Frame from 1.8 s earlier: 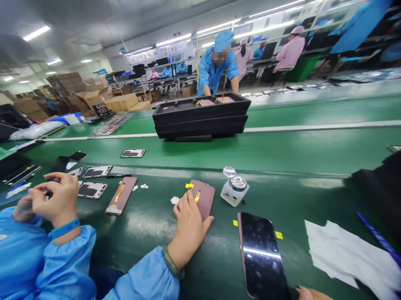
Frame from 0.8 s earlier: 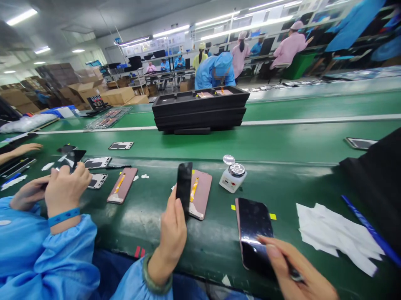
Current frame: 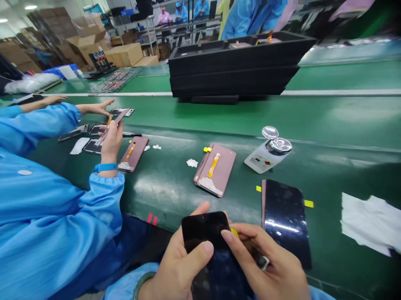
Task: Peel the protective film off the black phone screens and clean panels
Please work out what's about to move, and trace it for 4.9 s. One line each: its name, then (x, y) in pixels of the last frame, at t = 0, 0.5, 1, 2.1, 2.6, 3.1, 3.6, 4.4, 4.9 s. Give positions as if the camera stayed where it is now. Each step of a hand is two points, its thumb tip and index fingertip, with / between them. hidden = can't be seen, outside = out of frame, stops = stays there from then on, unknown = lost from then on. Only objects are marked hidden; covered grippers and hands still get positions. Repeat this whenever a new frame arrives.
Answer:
black phone screen with pink backing: (213, 262) (213, 267) (211, 262) (206, 220) (210, 233) (222, 263) (237, 247) (225, 243) (221, 239)
black tweezers: (259, 258) (264, 291) (259, 279) hidden (244, 232) (275, 243) (265, 229) (250, 209) (239, 189)
left hand: (210, 242)/(205, 207) (209, 247)/(207, 212) (207, 241)/(208, 211) (204, 236)/(194, 201) (205, 235)/(182, 192) (206, 239)/(215, 204) (224, 218)/(229, 195) (225, 242)/(218, 197) (212, 235)/(211, 193)
right hand: (227, 236)/(227, 232) (229, 256)/(220, 249) (228, 250)/(219, 245) (181, 243)/(174, 242) (215, 217)/(211, 219) (245, 240)/(243, 256) (263, 214)/(263, 226) (222, 210)/(226, 217) (224, 197)/(226, 198)

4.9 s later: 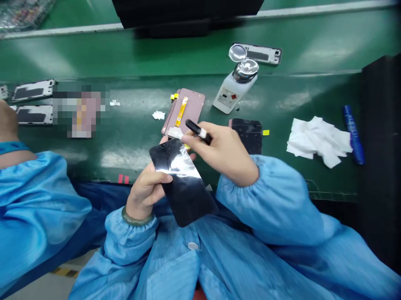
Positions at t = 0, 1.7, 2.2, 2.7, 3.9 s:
black phone screen with pink backing: (182, 181) (242, 144) stops
black phone screen with pink backing: (184, 114) (184, 114) (184, 114) (179, 110) (168, 154)

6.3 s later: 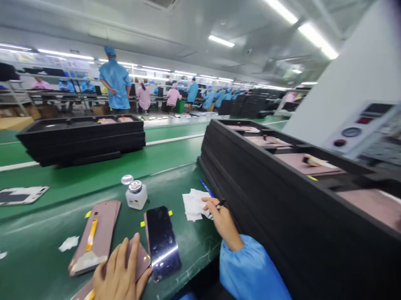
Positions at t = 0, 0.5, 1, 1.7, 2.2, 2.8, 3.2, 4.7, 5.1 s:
black phone screen with pink backing: (124, 272) (126, 271) (129, 270) outside outside outside outside hidden (128, 286)
black tweezers: (218, 205) (202, 206) (198, 210) (182, 219) (169, 233) (161, 297) (159, 265) (154, 175) (160, 176)
white cleaning wipe: (199, 203) (200, 205) (196, 205) (129, 252) (131, 256) (117, 284) (133, 268) (146, 185) (150, 184)
right hand: (209, 202)/(202, 201) (200, 208)/(197, 204) (193, 210)/(185, 205) (176, 213)/(164, 233) (157, 240)/(151, 237) (139, 290)/(131, 286) (138, 261)/(130, 263) (140, 184)/(142, 178) (146, 182)/(148, 176)

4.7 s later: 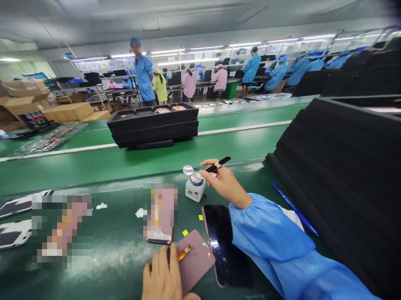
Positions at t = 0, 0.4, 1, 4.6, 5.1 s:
black phone screen with pink backing: hidden (185, 264) (183, 254) hidden hidden
black tweezers: (216, 166) (225, 168) (318, 198) (208, 239) (200, 243)
white cleaning wipe: (206, 175) (211, 175) (279, 195) (178, 253) (172, 255)
right hand: (201, 173)/(200, 166) (208, 172)/(208, 166) (276, 192)/(279, 184) (182, 245)/(184, 243) (177, 250)/(176, 246)

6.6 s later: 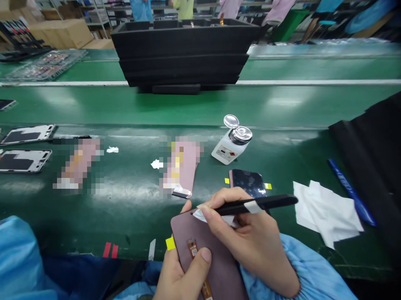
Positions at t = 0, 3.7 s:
right hand: (205, 210)/(210, 208) (211, 203)/(217, 201)

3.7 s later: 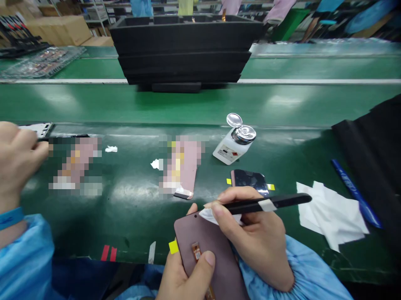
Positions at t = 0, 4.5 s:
black tweezers: (259, 206) (278, 296)
white cleaning wipe: (211, 216) (285, 293)
right hand: (214, 205)/(220, 204) (239, 260)/(237, 252)

